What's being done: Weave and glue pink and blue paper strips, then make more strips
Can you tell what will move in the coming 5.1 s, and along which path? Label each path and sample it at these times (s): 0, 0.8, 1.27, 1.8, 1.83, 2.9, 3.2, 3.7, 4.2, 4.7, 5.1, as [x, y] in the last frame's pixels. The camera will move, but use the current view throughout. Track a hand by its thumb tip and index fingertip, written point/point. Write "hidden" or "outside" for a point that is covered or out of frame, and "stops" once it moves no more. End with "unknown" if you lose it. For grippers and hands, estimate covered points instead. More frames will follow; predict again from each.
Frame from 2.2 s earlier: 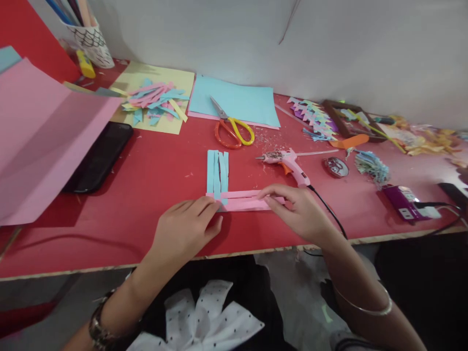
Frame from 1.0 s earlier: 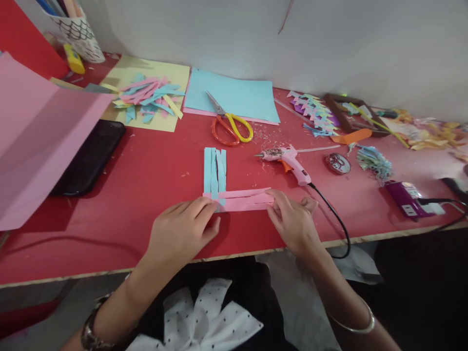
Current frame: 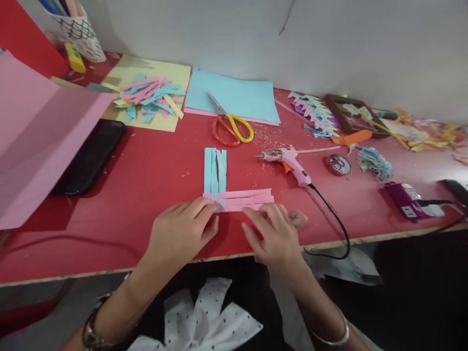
pink hot glue gun: [288, 158] [288, 158] [288, 158] [288, 158] [288, 158] [268, 179] [262, 178] [267, 177] [290, 179] [308, 181] [323, 183]
left hand: [209, 212]/[215, 209] [202, 213]/[216, 209] [212, 210]/[219, 199] [209, 178]/[209, 182] [207, 178]/[208, 183] [194, 185]/[211, 195] [197, 186]/[213, 193] stops
right hand: [246, 221]/[240, 211] [257, 201]/[251, 189] [254, 190]/[256, 199] [276, 163]/[276, 165] [284, 164]/[286, 165] [269, 197]/[277, 183] [262, 197]/[270, 183] [274, 195]/[275, 184] [296, 197]/[295, 184] [314, 201]/[312, 188] [327, 204]/[327, 191]

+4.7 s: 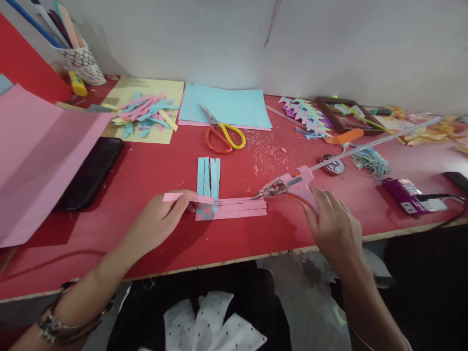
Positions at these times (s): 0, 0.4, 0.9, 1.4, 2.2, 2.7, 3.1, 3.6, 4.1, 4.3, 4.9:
pink hot glue gun: [298, 183] [313, 184] [276, 156] stops
left hand: [189, 194]/[205, 203] [190, 196]/[206, 201] [189, 194]/[203, 202] [219, 212]/[222, 188] [208, 216]/[214, 206] [207, 216]/[213, 207] [207, 216]/[213, 205] [202, 214]/[200, 216] [204, 214]/[198, 219] [204, 214]/[198, 220] [206, 216]/[206, 202]
right hand: [305, 203]/[303, 190] [318, 204]/[318, 191] [276, 167]/[279, 160] [228, 189]/[221, 180] [258, 194]/[253, 195] [260, 196]/[254, 194] [263, 195]/[257, 187] [214, 222]/[213, 206] [245, 213]/[241, 203] [256, 209]/[251, 202] [278, 204]/[274, 204]

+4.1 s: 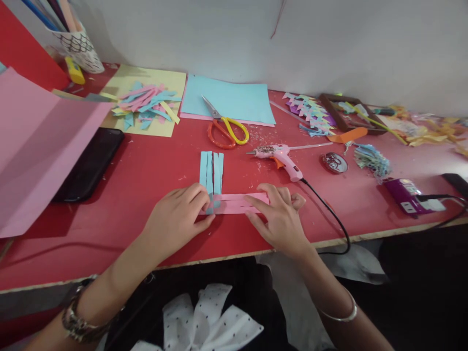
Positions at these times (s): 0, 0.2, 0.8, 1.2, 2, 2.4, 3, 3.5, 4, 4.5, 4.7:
woven pink and blue paper strips: [220, 199] [221, 199] [218, 198] [220, 197] [213, 237] [205, 229] [202, 180] [197, 193] stops
left hand: [207, 209]/[201, 215] [207, 210]/[201, 215] [209, 212]/[209, 198] [210, 210]/[208, 185] [205, 251]/[208, 245] [177, 242]/[195, 241] [182, 185]/[174, 190] [183, 208]/[187, 202] [183, 207]/[190, 204] stops
right hand: [248, 209]/[244, 199] [259, 206]/[254, 199] [283, 201]/[278, 201] [231, 217]/[232, 191] [260, 202]/[256, 189] [320, 194]/[332, 177] [363, 197]/[396, 180] [230, 202]/[224, 189] [229, 193]/[228, 194] [240, 191]/[232, 192] [247, 185]/[238, 181]

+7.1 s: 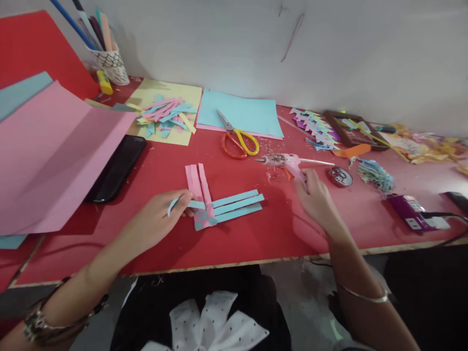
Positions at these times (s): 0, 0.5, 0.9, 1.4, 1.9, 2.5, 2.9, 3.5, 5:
pink hot glue gun: [291, 163] [250, 188] [247, 190] [260, 187] [275, 185] [293, 183] [306, 181] [250, 187] [302, 178]
left hand: [193, 192]/[193, 210] [191, 192]/[195, 208] [192, 192]/[195, 209] [192, 195]/[196, 208] [193, 192]/[195, 208] [192, 192]/[196, 207] [193, 192]/[198, 206] [192, 192]/[197, 206] [234, 201]/[228, 195]
right hand: [295, 180]/[292, 177] [250, 207]/[256, 189] [250, 207]/[254, 191] [265, 203]/[265, 190] [281, 201]/[280, 189] [297, 199]/[297, 188] [297, 199]/[308, 186] [250, 206]/[257, 189] [244, 190]/[238, 172]

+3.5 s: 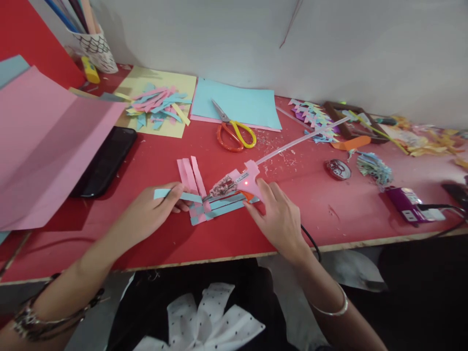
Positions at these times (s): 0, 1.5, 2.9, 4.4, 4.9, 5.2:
pink hot glue gun: [246, 180] [300, 170] stops
left hand: [185, 186]/[192, 200] [229, 194]/[223, 189] [198, 205]/[202, 203] [193, 210]/[192, 219] [197, 210]/[179, 234] [199, 205]/[191, 203]
right hand: [247, 199]/[254, 182] [239, 183]/[234, 165] [252, 183]/[246, 179] [228, 205]/[222, 199] [229, 203]/[222, 201] [229, 204]/[216, 202]

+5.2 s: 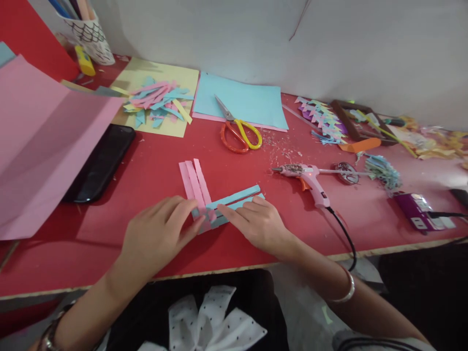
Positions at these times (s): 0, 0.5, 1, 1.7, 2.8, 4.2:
left hand: [203, 214]/[193, 210] [209, 220]/[193, 181] [208, 218]/[194, 183] [207, 219]/[194, 184] [207, 220]/[194, 184] [219, 225]/[220, 227]
right hand: [234, 213]/[220, 209] [219, 225]/[219, 208] [234, 215]/[231, 209] [242, 215]/[240, 207] [265, 204]/[258, 202] [261, 212]/[250, 197]

